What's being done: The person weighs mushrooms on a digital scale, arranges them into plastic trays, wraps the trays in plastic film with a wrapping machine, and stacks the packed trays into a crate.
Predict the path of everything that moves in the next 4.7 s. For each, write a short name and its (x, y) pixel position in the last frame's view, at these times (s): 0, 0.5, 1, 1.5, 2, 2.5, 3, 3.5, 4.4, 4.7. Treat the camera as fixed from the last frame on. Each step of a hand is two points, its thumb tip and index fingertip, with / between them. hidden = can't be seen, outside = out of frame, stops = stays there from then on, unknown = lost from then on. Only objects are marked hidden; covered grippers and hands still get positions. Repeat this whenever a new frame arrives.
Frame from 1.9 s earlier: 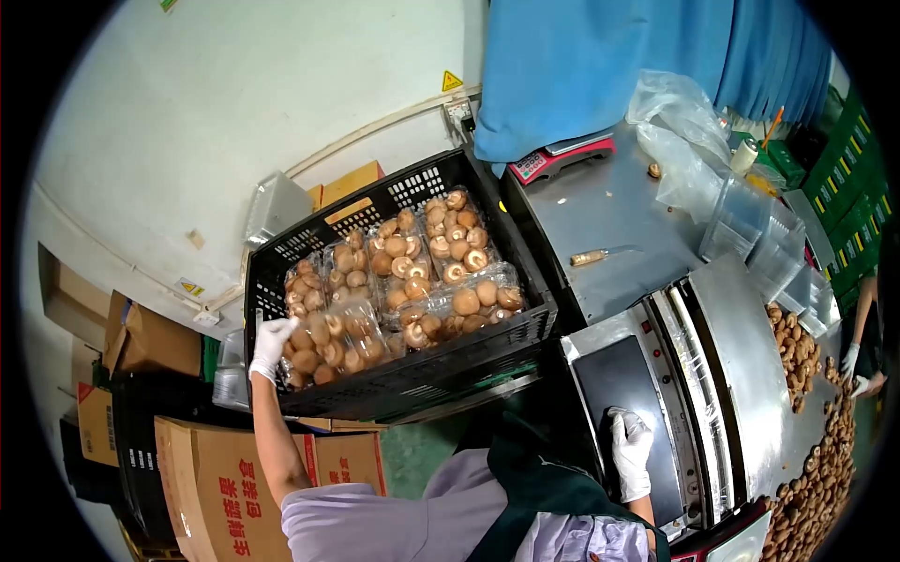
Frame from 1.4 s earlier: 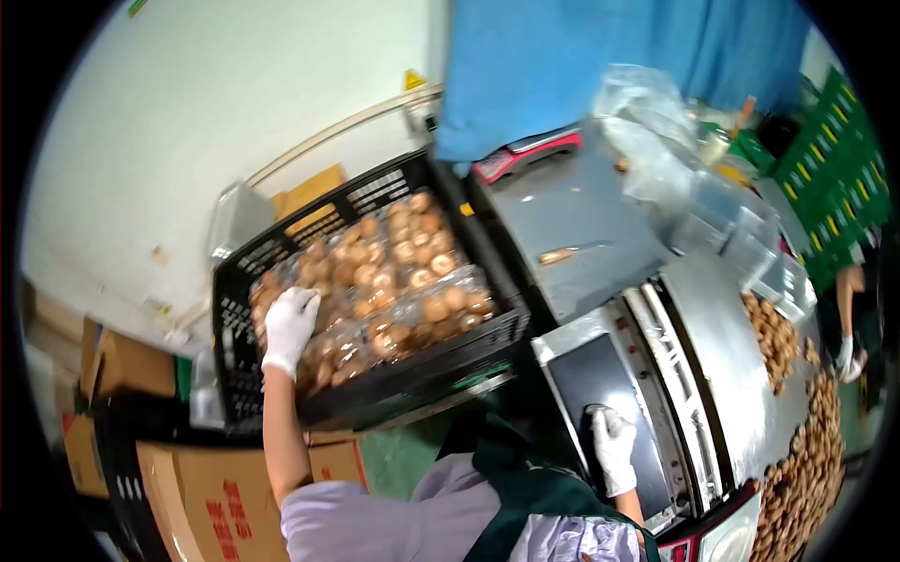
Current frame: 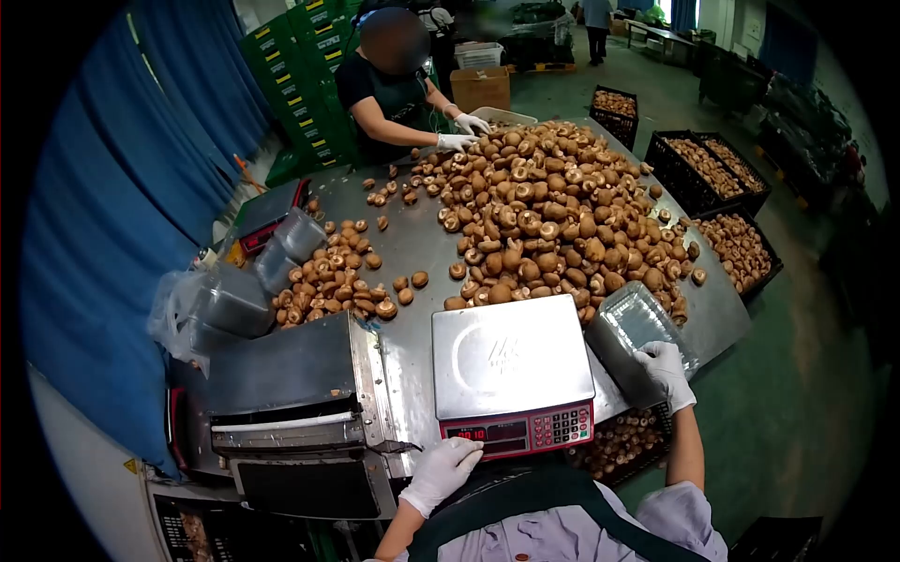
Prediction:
clear plastic tray: (643, 329) (604, 291) (505, 360) (507, 370) stops
left hand: (479, 453)/(480, 446) (429, 386)/(433, 376) (405, 357)/(407, 348) (409, 310)/(404, 305) (410, 310)/(402, 312) (444, 311)/(419, 299) (399, 315)/(380, 314) (409, 334)/(385, 330) stops
right hand: (634, 354)/(639, 353) (632, 332)/(633, 326) (539, 350)/(538, 338) (495, 281)/(502, 245) (482, 281)/(482, 258) (479, 305)/(479, 263) (413, 301)/(409, 269) (451, 309)/(449, 266) (440, 291)/(428, 266) (415, 294)/(419, 290)

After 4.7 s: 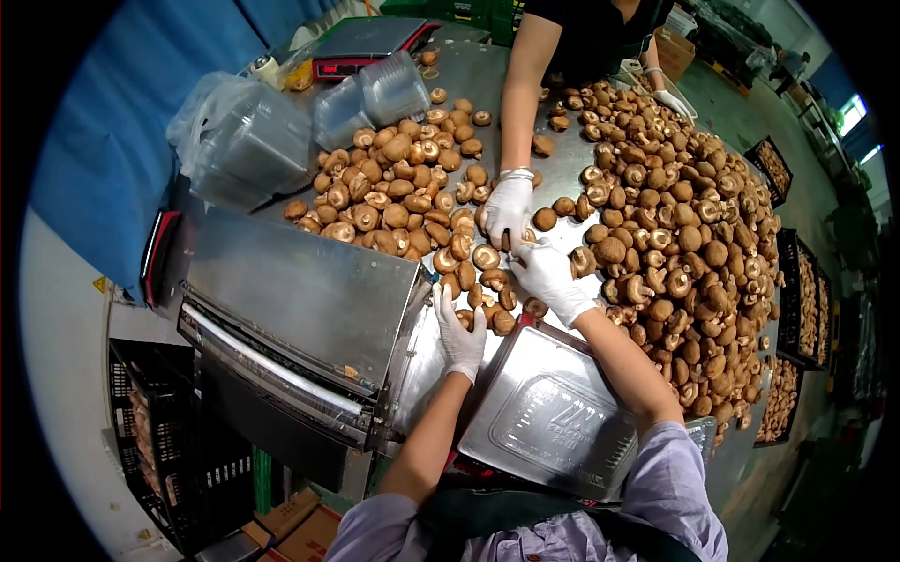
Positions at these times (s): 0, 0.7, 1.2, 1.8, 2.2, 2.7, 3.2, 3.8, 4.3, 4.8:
handful of brown mushrooms: hidden (480, 285) (486, 288) (487, 296) (477, 293) (457, 299) (466, 314) (582, 417) (585, 428) (572, 417)
left hand: (480, 309)/(444, 286) (479, 309)/(445, 286) (479, 308)/(446, 284) (480, 309)/(445, 285) (492, 322)/(435, 292) (476, 324)/(433, 310) (425, 308)/(454, 297) (573, 391)/(574, 368) (554, 446)/(580, 417) (496, 336)/(489, 286)
right hand: (513, 266)/(520, 261) (481, 266)/(494, 247) (510, 271)/(505, 250) (537, 323)/(554, 253) (492, 310)/(499, 245) (457, 295)/(434, 248) (467, 332)/(440, 289) (583, 454)/(608, 392) (585, 477)/(622, 436) (610, 485)/(655, 454)

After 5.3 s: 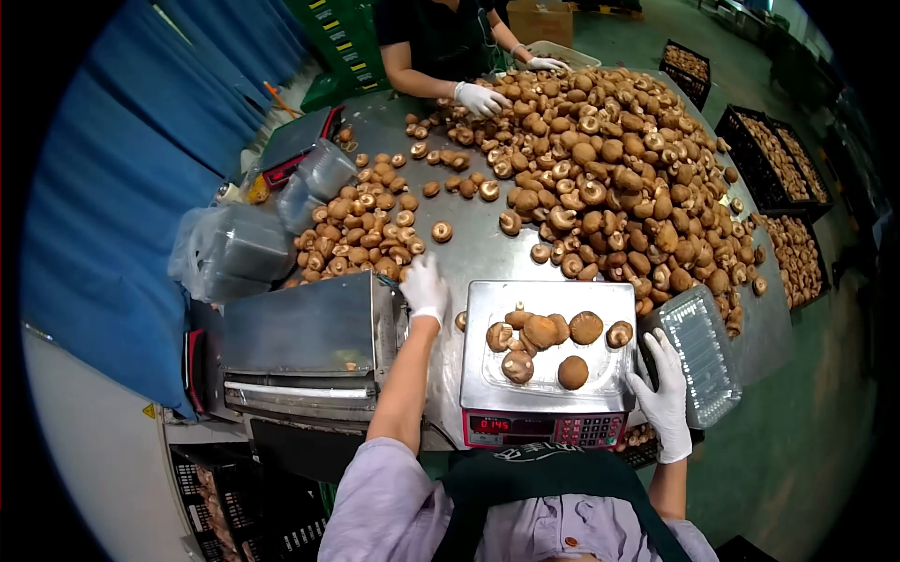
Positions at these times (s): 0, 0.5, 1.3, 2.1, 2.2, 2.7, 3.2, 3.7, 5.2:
handful of brown mushrooms: (544, 343) (544, 343) (573, 344) (554, 341) stops
round brown mushroom: (412, 273) (473, 300) (614, 361) (605, 359) (603, 359) (675, 424) hidden hidden hidden
small brown mushroom: (463, 322) (463, 322) (463, 322) (463, 322) (449, 409) (445, 401) (440, 392) hidden hidden
left hand: (437, 278)/(432, 258) (424, 268)/(421, 264) (594, 363)/(606, 330) (443, 341)/(431, 322) (452, 371)/(446, 347) (450, 395)/(451, 376) (444, 397)/(438, 380) (567, 386)/(577, 352) (464, 274)/(455, 258)
right hand: (628, 379)/(648, 338) (640, 380)/(658, 347) (599, 383)/(625, 334) (615, 386)/(633, 349) (603, 380)/(614, 347) (686, 425)/(689, 407) (547, 381)/(557, 346) (659, 432)/(661, 398) (639, 409)/(642, 390)

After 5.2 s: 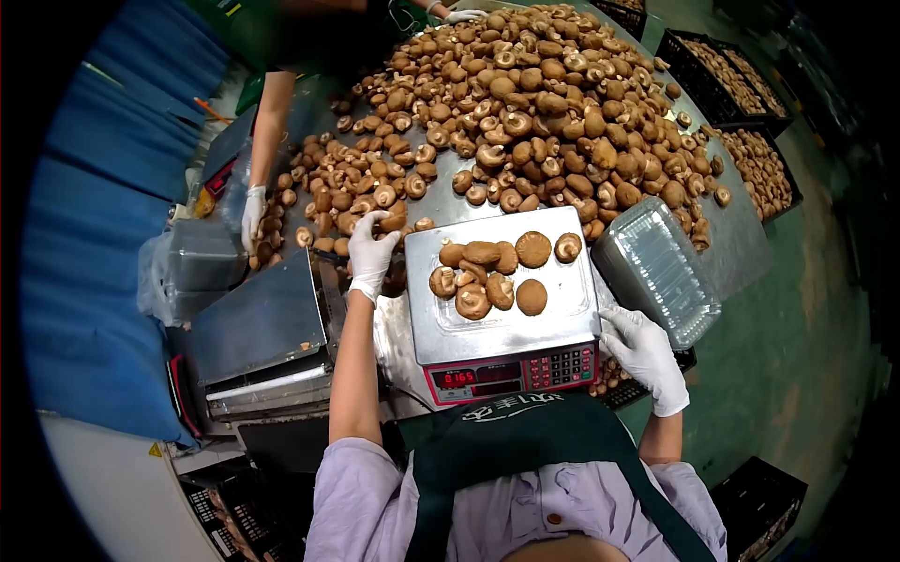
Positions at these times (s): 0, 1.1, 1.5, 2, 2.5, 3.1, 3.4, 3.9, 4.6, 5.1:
clear plastic tray: (505, 281) (505, 281) (505, 281) (505, 281) (505, 281) (505, 281) (505, 281) (505, 281) (512, 281) (392, 283)
handful of brown mushrooms: (495, 274) (495, 274) (506, 288) (516, 286) (524, 285) (526, 286) (521, 290) (521, 290) (512, 283) (382, 288)
round brown mushroom: (392, 219) (589, 312) (589, 312) (589, 312) (589, 312) (670, 322) hidden hidden hidden hidden
left hand: (397, 231)/(385, 216) (460, 236)/(455, 216) (503, 295)/(496, 256) (539, 310)/(546, 269) (528, 295)/(528, 258) (572, 290)/(581, 257) (540, 253)/(542, 226) (386, 288)/(382, 275) (436, 290)/(440, 283) (309, 294)/(315, 285)
right hand: (605, 336)/(605, 316) (614, 307)/(613, 284) (567, 267)/(563, 250) (600, 266)/(594, 243) (595, 275)/(596, 237) (650, 338)/(655, 304) (659, 348)/(668, 323) (632, 332)/(635, 313) (595, 271)/(597, 274) (466, 269)/(476, 281)

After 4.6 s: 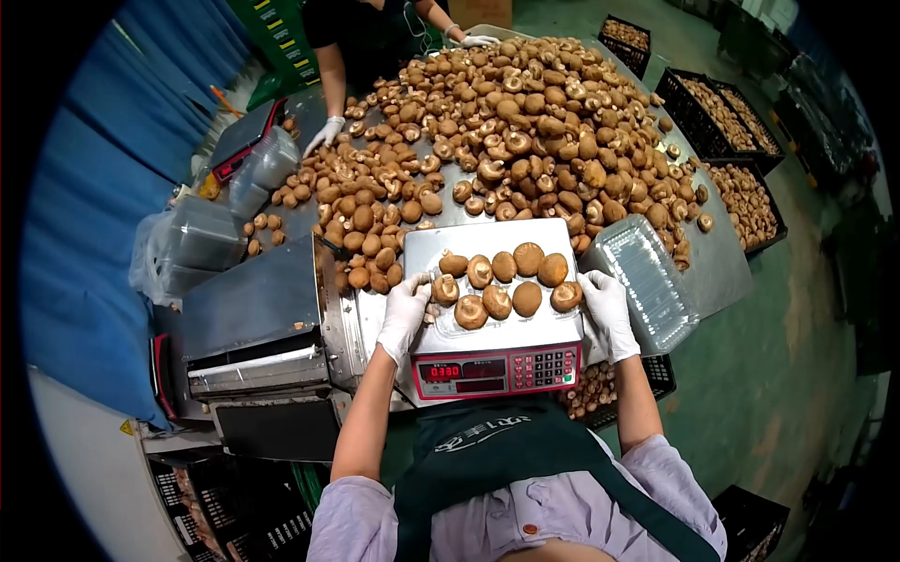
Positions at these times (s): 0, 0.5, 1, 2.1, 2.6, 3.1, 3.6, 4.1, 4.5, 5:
clear plastic tray: (502, 285) (381, 276) (247, 308) (229, 317) (231, 317) (226, 321) stops
handful of brown mushrooms: (502, 284) (383, 273) (248, 305) (230, 316) (231, 316) (225, 320) stops
sheet of clear plastic film: hidden hidden hidden hidden hidden (242, 377) (230, 389) (221, 295) (245, 310) (241, 316)
left hand: (430, 284)/(435, 279) (311, 274)/(318, 266) (212, 313)/(219, 308) (206, 306)/(207, 301) (208, 301)/(212, 292) (194, 367)/(197, 358) (189, 402)/(192, 403) (187, 294)/(178, 276) (208, 326)/(219, 319) (208, 316)/(216, 330)
right hand: (580, 276)/(582, 282) (463, 258)/(471, 272) (274, 291)/(293, 293) (240, 325)/(238, 297) (237, 325)/(235, 299) (291, 343)/(281, 331) (306, 396)/(308, 389) (256, 247)/(240, 222) (275, 275)/(281, 278) (272, 296)/(286, 297)

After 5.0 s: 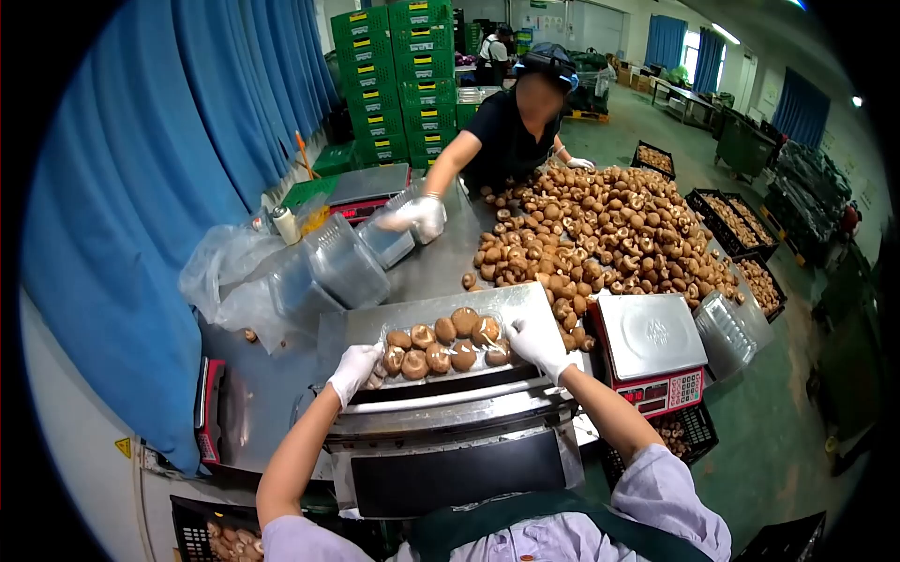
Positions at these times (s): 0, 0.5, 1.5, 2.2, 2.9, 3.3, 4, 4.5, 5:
clear plastic tray: (444, 347) (468, 478) (506, 503) (588, 496) (502, 544) outside (239, 532) (235, 542) outside
handful of brown mushrooms: (444, 346) (468, 478) (507, 504) (590, 497) (502, 544) outside (238, 531) (235, 542) outside
sheet of clear plastic film: (444, 347) (472, 465) (504, 491) (581, 487) (494, 532) outside (242, 531) (238, 543) outside
left hand: (380, 342)/(383, 362) (394, 486)/(403, 499) (467, 503)/(467, 492) (516, 488)/(522, 485) (463, 553)/(466, 553) unknown
right hand: (507, 327)/(512, 332) (534, 459)/(541, 459) (533, 472)/(518, 472) (582, 482)/(557, 508) (523, 484)/(513, 482) (474, 496)/(477, 497) (474, 493)/(478, 496) (468, 501)/(471, 501) (508, 492)/(501, 485)

